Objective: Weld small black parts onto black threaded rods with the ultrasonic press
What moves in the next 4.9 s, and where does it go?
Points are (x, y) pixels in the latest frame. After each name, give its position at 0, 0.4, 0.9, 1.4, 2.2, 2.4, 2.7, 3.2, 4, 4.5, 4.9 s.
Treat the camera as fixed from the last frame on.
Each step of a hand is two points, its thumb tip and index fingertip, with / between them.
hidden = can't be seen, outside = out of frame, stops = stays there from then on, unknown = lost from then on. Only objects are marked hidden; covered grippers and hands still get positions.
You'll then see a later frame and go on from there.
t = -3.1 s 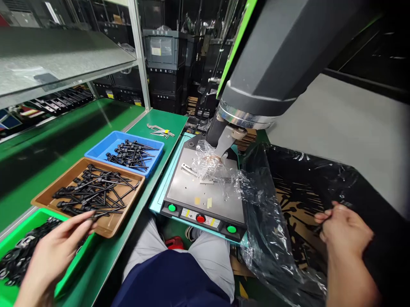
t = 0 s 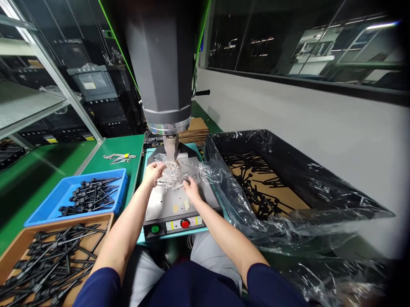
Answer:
clear plastic film: (183, 173) (198, 160) (191, 173) (190, 173) (188, 171) (190, 170) (188, 172) (190, 176) stops
left hand: (167, 163)/(164, 163) (177, 169)/(160, 156) (178, 171)/(161, 164) (176, 169)/(166, 162) (172, 166)/(164, 159) (174, 169)/(164, 162) (175, 171)/(165, 162) (174, 174)/(163, 167) (155, 227)/(144, 214) stops
right hand: (183, 181)/(184, 179) (212, 148)/(213, 141) (183, 183)/(182, 179) (179, 172)/(179, 166) (173, 165)/(173, 162) (174, 165)/(173, 163) (177, 164)/(177, 160) (183, 188)/(181, 188) (213, 218)/(221, 204) stops

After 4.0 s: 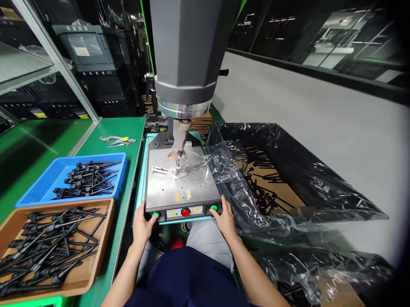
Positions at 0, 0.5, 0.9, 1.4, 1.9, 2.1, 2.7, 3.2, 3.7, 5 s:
small black cap: (179, 153) (179, 153) (179, 153) (179, 153) (179, 153) (181, 160) (177, 177) (171, 200) (157, 205) hidden
black threaded rod: (177, 164) (177, 164) (177, 164) (177, 164) (183, 166) (185, 167) (179, 176) (174, 199) (165, 201) hidden
left hand: (155, 214)/(144, 200) (155, 214)/(145, 200) (154, 213)/(144, 200) (172, 174)/(165, 165) (186, 175)/(183, 169) (183, 169)/(181, 161) (172, 157)/(170, 153) (166, 198)/(163, 187) (167, 205)/(168, 206) outside
right hand: (213, 208)/(221, 195) (213, 209)/(222, 195) (214, 208)/(222, 195) (218, 200)/(221, 195) (173, 193)/(170, 189) (184, 169)/(183, 161) (183, 161)/(183, 159) (175, 200)/(175, 190) (162, 206)/(161, 194) unknown

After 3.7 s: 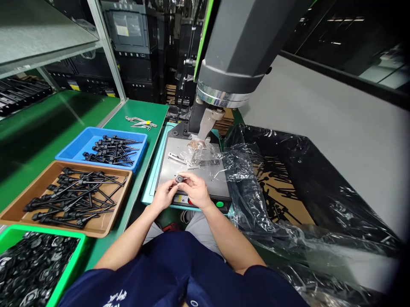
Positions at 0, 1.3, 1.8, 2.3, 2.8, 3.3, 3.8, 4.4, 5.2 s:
clear plastic film: (202, 154) (202, 154) (202, 154) (202, 154) (202, 154) (202, 154) (202, 154) (206, 157) (210, 149)
small black cap: hidden hidden hidden (166, 198) (184, 196) (186, 189) (190, 193) (185, 175) (204, 146)
black threaded rod: hidden hidden hidden (276, 265) (191, 203) (192, 198) (198, 214) (191, 199) (198, 155)
left hand: (179, 187)/(180, 188) (58, 258)/(53, 266) unknown

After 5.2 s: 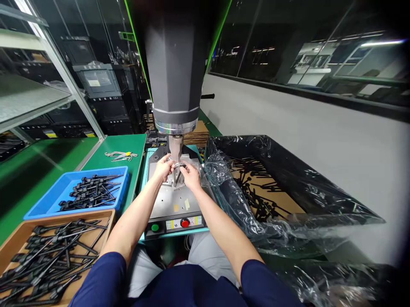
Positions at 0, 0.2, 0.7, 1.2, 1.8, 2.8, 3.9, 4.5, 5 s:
clear plastic film: (189, 167) (189, 168) (187, 169) (189, 171) (187, 175) stops
small black cap: (183, 166) (178, 165) (174, 165) (175, 166) stops
left hand: (175, 161)/(172, 154) (176, 158)/(172, 153) (174, 157)/(170, 152) (174, 161)/(169, 155) (175, 166)/(170, 161) (154, 226)/(142, 216) (153, 211)/(148, 203) (174, 175)/(169, 170) (178, 174)/(174, 172)
right hand: (181, 168)/(180, 162) (177, 164)/(175, 160) (176, 163)/(175, 162) (175, 164)/(176, 162) (182, 185)/(181, 183) (214, 219)/(225, 211) (214, 220)/(222, 211) (218, 219)/(223, 212) (183, 203)/(178, 199)

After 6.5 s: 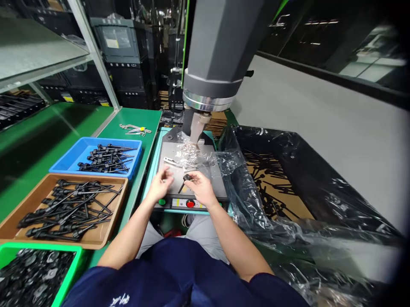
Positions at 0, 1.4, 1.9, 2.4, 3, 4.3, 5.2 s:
clear plastic film: (195, 157) (195, 157) (195, 157) (195, 157) (195, 157) (195, 157) (211, 155)
small black cap: hidden hidden (72, 253) (155, 206) (184, 191) (191, 195) hidden
black threaded rod: hidden hidden hidden (262, 191) (193, 200) (200, 215) hidden
left hand: (176, 178)/(172, 168) (62, 279)/(63, 280) (76, 255)/(72, 259) (159, 210)/(156, 203) (186, 195)/(187, 186) (192, 200)/(193, 193) (197, 148)/(187, 138)

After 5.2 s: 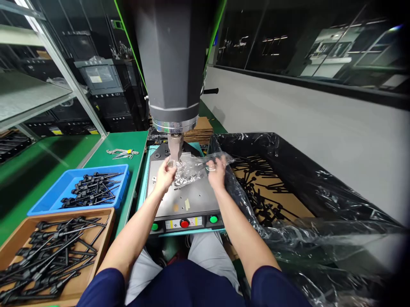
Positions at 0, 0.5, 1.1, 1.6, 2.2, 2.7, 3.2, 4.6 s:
black threaded rod: hidden hidden (180, 184) hidden hidden (175, 174) stops
left hand: (179, 166)/(170, 157) (184, 171)/(169, 162) (182, 166)/(170, 156) (179, 164)/(167, 155) (181, 169)/(169, 159) (180, 172)/(167, 164) (180, 174)/(165, 165) (154, 223)/(145, 211)

